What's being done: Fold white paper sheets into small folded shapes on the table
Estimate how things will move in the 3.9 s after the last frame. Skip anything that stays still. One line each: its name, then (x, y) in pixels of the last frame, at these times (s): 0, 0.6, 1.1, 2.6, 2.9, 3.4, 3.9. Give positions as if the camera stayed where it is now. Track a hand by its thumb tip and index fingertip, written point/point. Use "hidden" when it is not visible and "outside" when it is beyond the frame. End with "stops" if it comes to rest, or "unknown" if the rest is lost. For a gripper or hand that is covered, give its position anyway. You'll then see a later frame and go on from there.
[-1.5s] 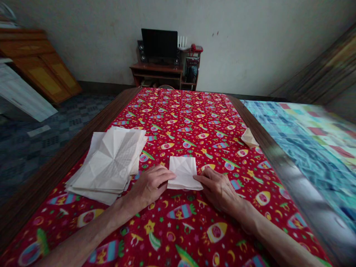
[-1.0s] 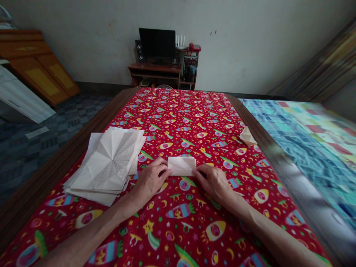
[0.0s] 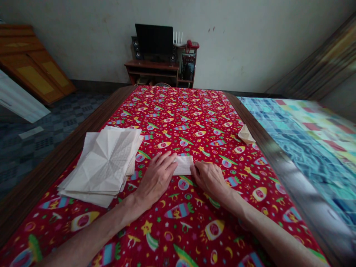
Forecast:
left hand: (174, 170)/(180, 164) (181, 182)/(190, 170) (182, 183)/(189, 171) (163, 185)/(171, 175) (171, 172)/(172, 175) (167, 170)/(172, 162) (174, 177)/(183, 171)
right hand: (193, 166)/(197, 174) (194, 166)/(197, 173) (196, 170)/(192, 171) (197, 187)/(189, 179) (194, 170)/(196, 167) (195, 172)/(198, 176) (194, 178)/(195, 183)

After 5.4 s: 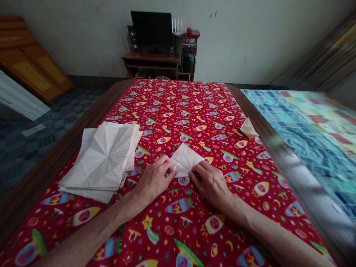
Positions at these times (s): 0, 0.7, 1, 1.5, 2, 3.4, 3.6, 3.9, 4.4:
left hand: (175, 170)/(170, 175) (175, 170)/(170, 175) (175, 170)/(170, 175) (175, 170)/(171, 174) (179, 177)/(186, 172) (159, 187)/(177, 177) (158, 189)/(175, 178) (157, 187)/(174, 180) (165, 184)/(174, 179)
right hand: (191, 172)/(194, 177) (194, 185)/(186, 175) (192, 182)/(187, 176) (191, 182)/(185, 175) (191, 182)/(186, 176) (194, 184)/(191, 179) (195, 184)/(191, 178) (197, 182)/(192, 178) unknown

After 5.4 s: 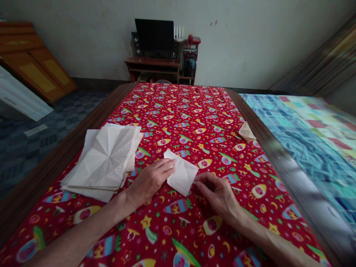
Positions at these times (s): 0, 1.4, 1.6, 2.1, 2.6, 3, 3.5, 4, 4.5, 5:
left hand: (170, 175)/(177, 171) (167, 182)/(179, 175) (167, 187)/(178, 180) (165, 191)/(179, 180) (166, 194)/(178, 183) (165, 200)/(178, 186) (162, 203)/(178, 190) (162, 204)/(177, 191) (164, 202)/(177, 192) (161, 202)/(177, 191)
right hand: (197, 182)/(195, 183) (187, 197)/(182, 195) (185, 186)/(185, 190) (184, 178)/(189, 183) (184, 178)/(190, 182) (184, 177)/(189, 181) (184, 177)/(190, 181) (184, 177)/(190, 181) (179, 215)/(172, 193) (194, 213)/(188, 189)

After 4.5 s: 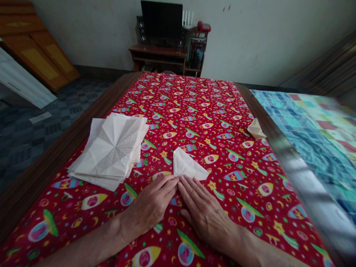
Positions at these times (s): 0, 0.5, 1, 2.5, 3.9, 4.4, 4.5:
left hand: (170, 194)/(183, 185) (167, 194)/(182, 184) (167, 188)/(181, 185) (183, 173)/(190, 159) (182, 174)/(191, 150) (183, 175)/(183, 159) (183, 173)/(183, 158)
right hand: (185, 207)/(177, 185) (198, 206)/(193, 183) (204, 193)/(194, 183) (191, 176)/(196, 180) (198, 178)/(202, 168) (199, 177)/(202, 180) (198, 177)/(202, 182)

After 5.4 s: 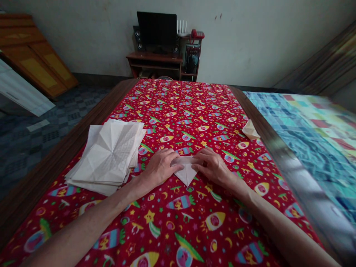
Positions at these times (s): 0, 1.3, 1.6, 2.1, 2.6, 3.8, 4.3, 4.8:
small folded white paper: (187, 168) (187, 168) (186, 164) (188, 165) (186, 168) (187, 168) (188, 157) (185, 164)
left hand: (181, 166)/(178, 162) (173, 178)/(185, 169) (190, 192)/(197, 172) (186, 191)/(192, 173) (165, 184)/(173, 171) (175, 167)/(173, 166) (173, 156)/(177, 159) (170, 168)/(171, 170)
right hand: (194, 165)/(195, 165) (205, 172)/(198, 169) (206, 172)/(199, 169) (197, 194)/(192, 171) (203, 183)/(198, 170) (198, 165)/(196, 148) (205, 163)/(200, 163) (201, 174)/(196, 174)

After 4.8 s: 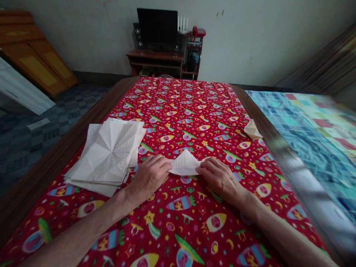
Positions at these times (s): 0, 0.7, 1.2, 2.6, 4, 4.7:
left hand: (170, 169)/(171, 170) (169, 162)/(168, 166) (169, 161)/(168, 161) (182, 183)/(189, 168) (172, 166)/(180, 159) (177, 167)/(180, 159)
right hand: (201, 174)/(197, 174) (201, 164)/(202, 169) (200, 162)/(206, 169) (195, 192)/(191, 168) (190, 169)/(189, 167) (193, 169)/(188, 167)

